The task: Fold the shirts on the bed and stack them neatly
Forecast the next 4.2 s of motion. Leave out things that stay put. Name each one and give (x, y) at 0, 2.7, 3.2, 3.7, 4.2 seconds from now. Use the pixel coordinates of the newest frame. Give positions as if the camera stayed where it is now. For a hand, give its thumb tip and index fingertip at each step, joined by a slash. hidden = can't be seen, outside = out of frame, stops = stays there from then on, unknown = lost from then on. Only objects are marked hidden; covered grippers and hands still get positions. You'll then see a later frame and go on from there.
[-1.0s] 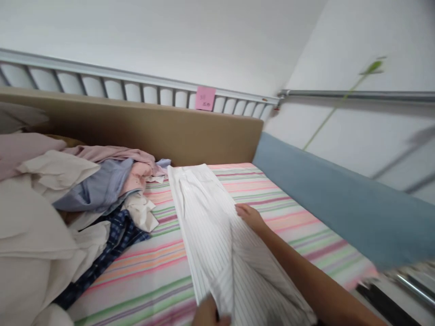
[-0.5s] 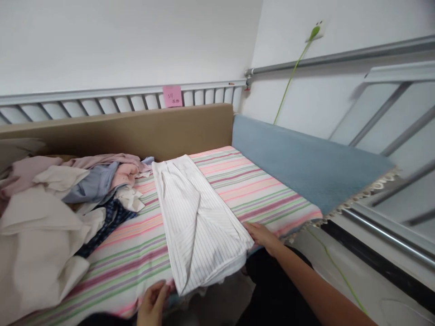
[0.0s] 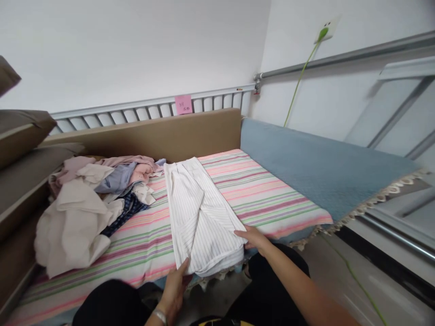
white pinstriped shirt: (200, 217) (194, 196) (199, 212) stops
left hand: (189, 258)/(191, 258) (174, 165)/(172, 165) (175, 202)/(179, 198) (165, 205)/(174, 201) (190, 202)/(193, 198)
right hand: (234, 231)/(234, 230) (194, 159)/(195, 157) (211, 196)/(207, 193) (218, 192)/(212, 192) (199, 202)/(197, 200)

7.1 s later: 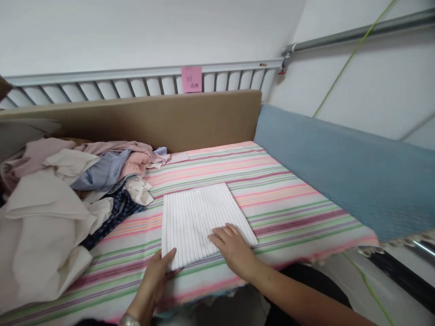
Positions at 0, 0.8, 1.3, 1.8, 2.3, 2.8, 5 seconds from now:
white pinstriped shirt: (203, 223) (206, 226) (206, 226) (209, 221) (201, 180) (203, 246) (246, 201)
left hand: (176, 250)/(175, 245) (195, 233)/(190, 217) (181, 232)/(172, 217) (176, 207)/(172, 208) (156, 181)/(155, 175) (156, 261)/(161, 256) (208, 180)/(202, 183)
right hand: (219, 244)/(212, 242) (215, 228)/(212, 212) (219, 221)/(216, 208) (223, 197)/(223, 198) (233, 172)/(231, 166) (251, 247)/(240, 252) (262, 198)/(256, 195)

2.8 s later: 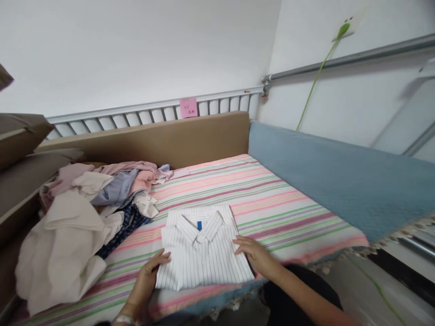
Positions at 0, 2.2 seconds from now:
white pinstriped shirt: (202, 247) (239, 208)
left hand: (163, 265)/(167, 261) (207, 191)/(201, 194)
right hand: (247, 251)/(238, 256) (255, 206)/(250, 204)

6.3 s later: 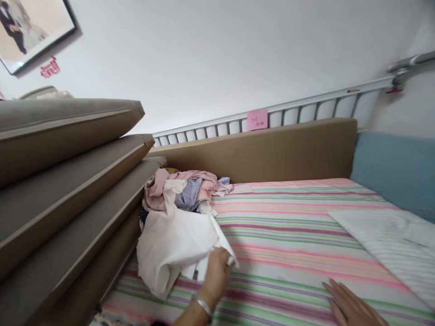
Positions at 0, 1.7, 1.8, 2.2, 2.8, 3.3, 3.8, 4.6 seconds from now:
plain white shirt: (177, 244) (267, 324) (268, 324) outside outside outside outside outside
left hand: (230, 260)/(233, 266) outside/(207, 320) outside outside outside outside outside/(230, 300) (199, 269)/(199, 268)
right hand: (332, 304)/(322, 285) outside outside/(371, 308) (265, 288)/(265, 286) outside outside/(300, 319) outside (371, 302)/(346, 286)

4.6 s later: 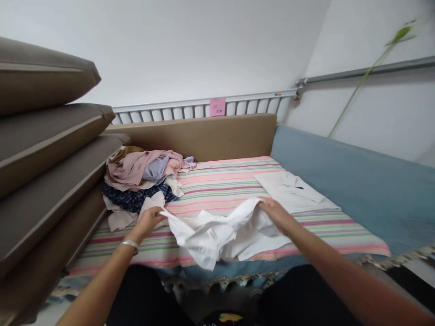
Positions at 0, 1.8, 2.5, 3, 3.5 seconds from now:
plain white shirt: (221, 234) (207, 190) (209, 217) (208, 225) (212, 223)
left hand: (167, 215)/(167, 215) (137, 193)/(142, 189) (172, 241)/(171, 242) (171, 249)/(168, 249) (191, 241)/(190, 229)

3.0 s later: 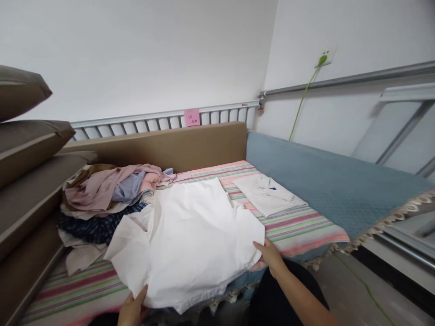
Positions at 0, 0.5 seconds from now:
left hand: (148, 282)/(146, 283) (171, 268)/(169, 252)
right hand: (252, 239)/(253, 235) (253, 215)/(247, 218)

